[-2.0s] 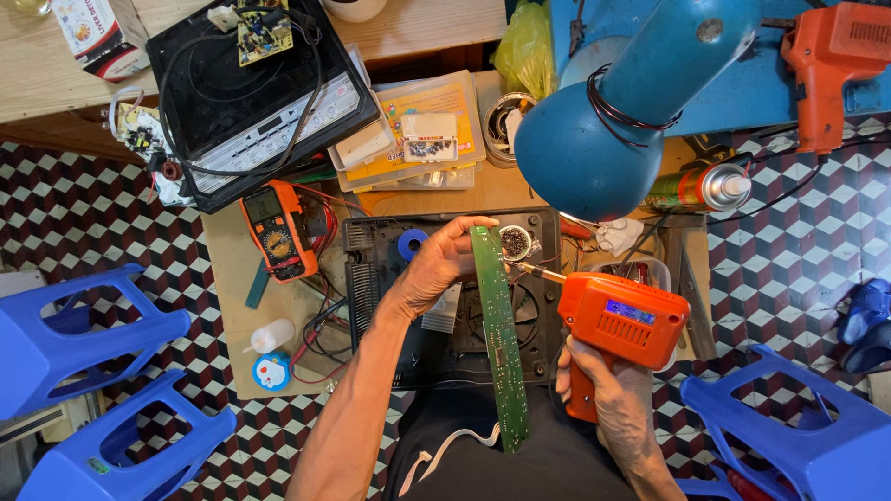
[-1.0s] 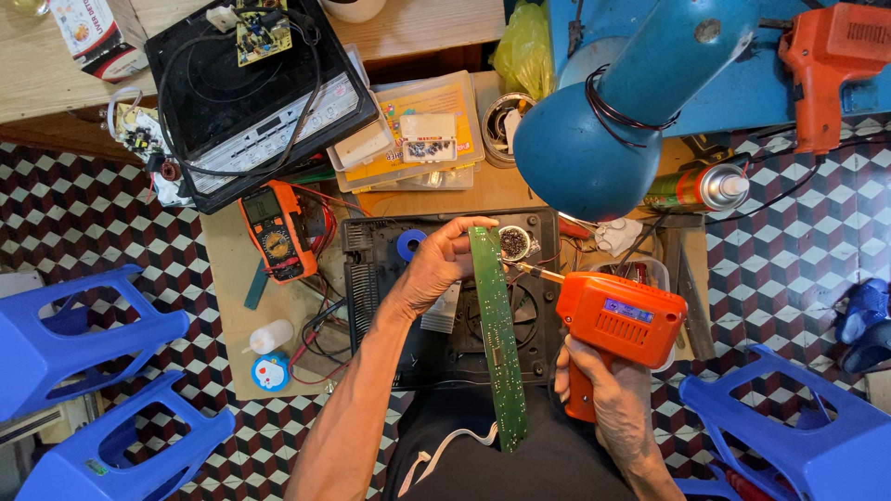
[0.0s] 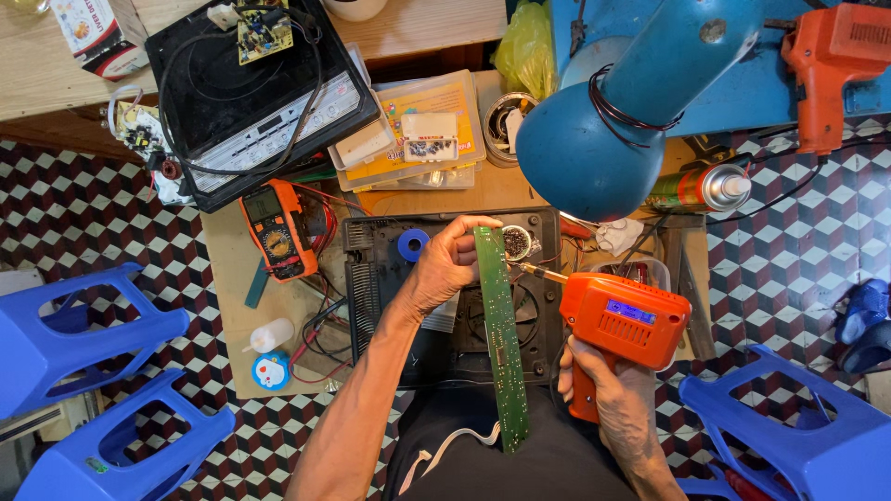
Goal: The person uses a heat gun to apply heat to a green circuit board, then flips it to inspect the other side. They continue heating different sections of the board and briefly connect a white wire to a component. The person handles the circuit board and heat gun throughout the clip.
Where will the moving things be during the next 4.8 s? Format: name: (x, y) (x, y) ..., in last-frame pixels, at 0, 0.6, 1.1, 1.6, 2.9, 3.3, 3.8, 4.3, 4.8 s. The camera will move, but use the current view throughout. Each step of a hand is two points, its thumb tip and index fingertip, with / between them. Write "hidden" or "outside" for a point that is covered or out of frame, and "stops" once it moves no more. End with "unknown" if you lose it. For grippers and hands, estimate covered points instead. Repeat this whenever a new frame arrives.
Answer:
long green and brown circuit board: (501, 338) (503, 338) (502, 337) (507, 330) (479, 284) (478, 285) (474, 295) (460, 299) (463, 316)
orange soldering gun with blue label: (621, 324) (624, 324) (629, 324) (649, 321) (681, 330) (677, 333) (674, 339) (635, 320) (586, 289)
left hand: (500, 266)/(499, 226) (501, 264)/(501, 226) (503, 263)/(504, 226) (499, 271)/(508, 218) (547, 270)/(547, 223) (535, 274)/(547, 231) (522, 292)/(542, 234) (489, 263)/(506, 243) (465, 246)/(490, 245)
right hand: (576, 345)/(570, 345) (577, 345)/(568, 349) (581, 342)/(568, 348) (604, 335)/(595, 322) (634, 339)/(624, 326) (628, 344)/(618, 331) (622, 351)/(614, 337) (590, 336)/(582, 332) (553, 315)/(557, 315)

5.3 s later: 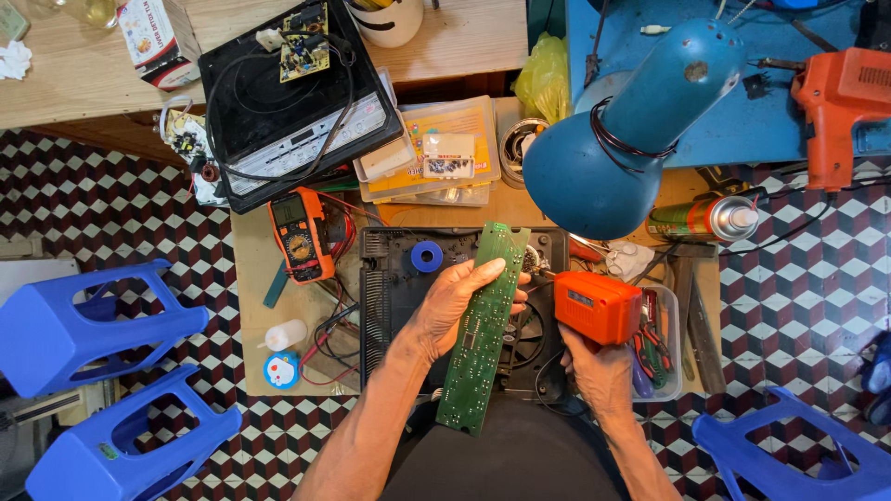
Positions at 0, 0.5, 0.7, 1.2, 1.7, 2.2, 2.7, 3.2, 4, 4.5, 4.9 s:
long green and brown circuit board: (482, 328) (487, 333) (491, 332) (490, 330) (496, 330) (507, 324) (514, 333) stops
orange soldering gun with blue label: (596, 308) (599, 310) (601, 309) (600, 307) (601, 307) (655, 331) (652, 339) stops
left hand: (497, 261)/(518, 267) (502, 257)/(521, 267) (504, 256)/(526, 266) (506, 253)/(531, 263) (511, 254)/(534, 264) (519, 261)/(534, 267) (524, 279)/(536, 280) stops
right hand: (563, 333)/(566, 333) (565, 331)/(568, 335) (566, 331)/(568, 337) (568, 331)/(569, 334) (568, 329)/(568, 336) (608, 340)/(607, 336) (605, 353)/(601, 347) (605, 357)/(599, 351) (603, 359)/(596, 349) (598, 356)/(592, 352) (596, 354)/(592, 352)

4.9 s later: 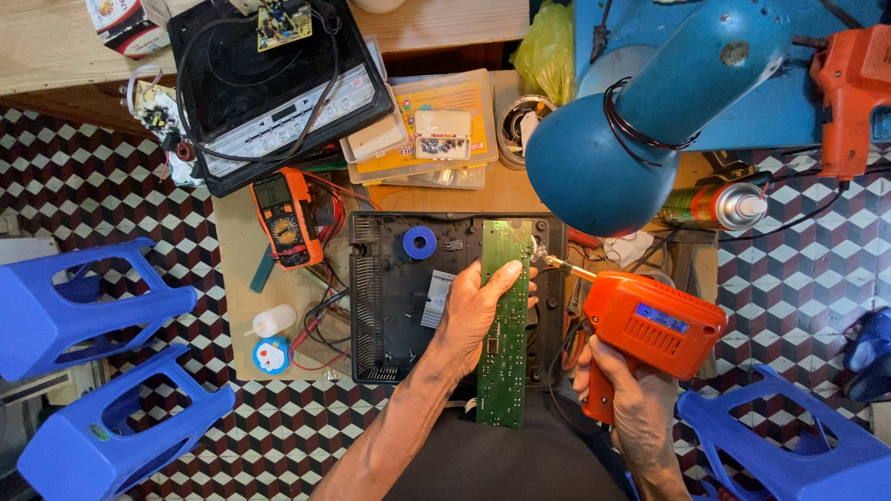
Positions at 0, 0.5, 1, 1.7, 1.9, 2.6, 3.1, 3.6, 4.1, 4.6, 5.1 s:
orange soldering gun with blue label: (649, 327) (646, 327) (645, 327) (644, 327) (644, 326) (645, 327) (647, 326) (649, 328) (645, 326) (671, 335) (699, 362)
right hand: (595, 341)/(591, 338) (596, 343)/(591, 339) (593, 341)/(589, 338) (593, 342)/(587, 342) (593, 342)/(587, 343) (594, 342)/(585, 349) (596, 343)/(587, 347) (596, 344)/(588, 348) (595, 345)/(591, 339) (617, 348)/(614, 334) (681, 380)/(724, 369)

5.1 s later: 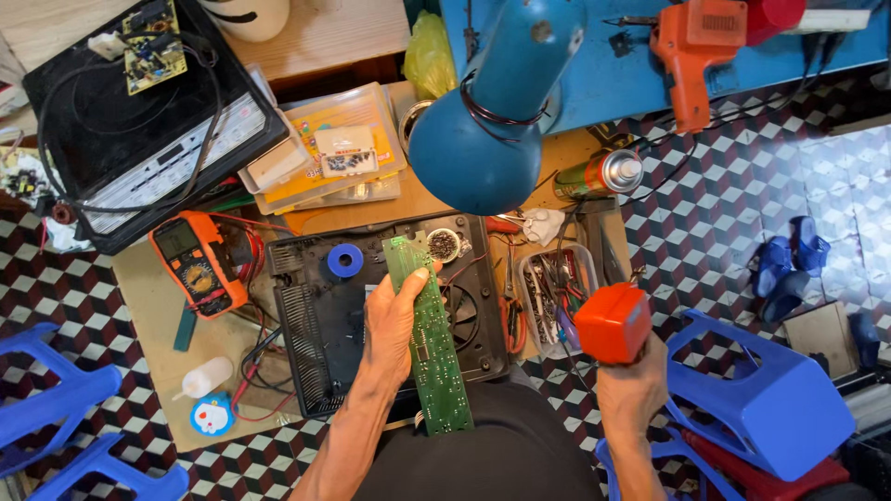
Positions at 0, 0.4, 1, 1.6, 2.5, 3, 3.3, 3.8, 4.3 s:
long green and brown circuit board: (429, 334) (438, 339) (425, 329) (400, 300) (403, 297) (398, 295) (399, 293) (394, 294) (372, 261)
orange soldering gun with blue label: (613, 324) (580, 293) (582, 274) stops
left hand: (422, 271)/(436, 263) (436, 275)/(451, 276) (441, 263)/(449, 259) (425, 233)/(433, 229) (434, 230)/(440, 223) (437, 238)/(442, 231) (438, 242)/(442, 236) (440, 242)/(446, 235) (430, 251)/(432, 230)
right hand: (603, 344)/(634, 325) (580, 316)/(616, 295) (483, 239)/(471, 238) (452, 215)/(450, 213) (462, 215)/(458, 216) (460, 223)/(456, 213) (466, 233)/(459, 216) (468, 228)/(461, 221) (477, 229)/(465, 216)

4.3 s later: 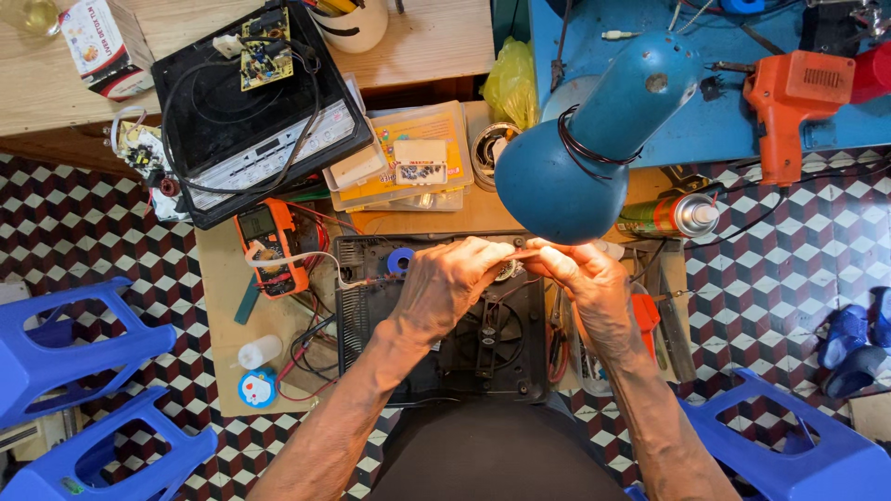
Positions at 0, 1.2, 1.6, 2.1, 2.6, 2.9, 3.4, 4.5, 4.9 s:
long green and brown circuit board: (445, 269) (438, 268) (443, 264) (439, 248) (452, 267) (445, 280) (465, 303) (465, 311) (455, 312)
left hand: (504, 268)/(509, 249) (506, 282)/(497, 247) (498, 289)/(506, 238) (510, 269)/(497, 250) (508, 290)/(504, 263) (515, 312)/(506, 269) (534, 349)/(523, 292) (438, 318)/(456, 300) (432, 310)/(445, 297)
right hand: (551, 254)/(538, 240) (548, 285)/(547, 233) (550, 259)/(537, 244) (553, 269)/(543, 253) (534, 279)/(530, 266) (538, 285)/(532, 274) (549, 302)/(541, 297) (541, 337)/(545, 306) (595, 335)/(587, 328)

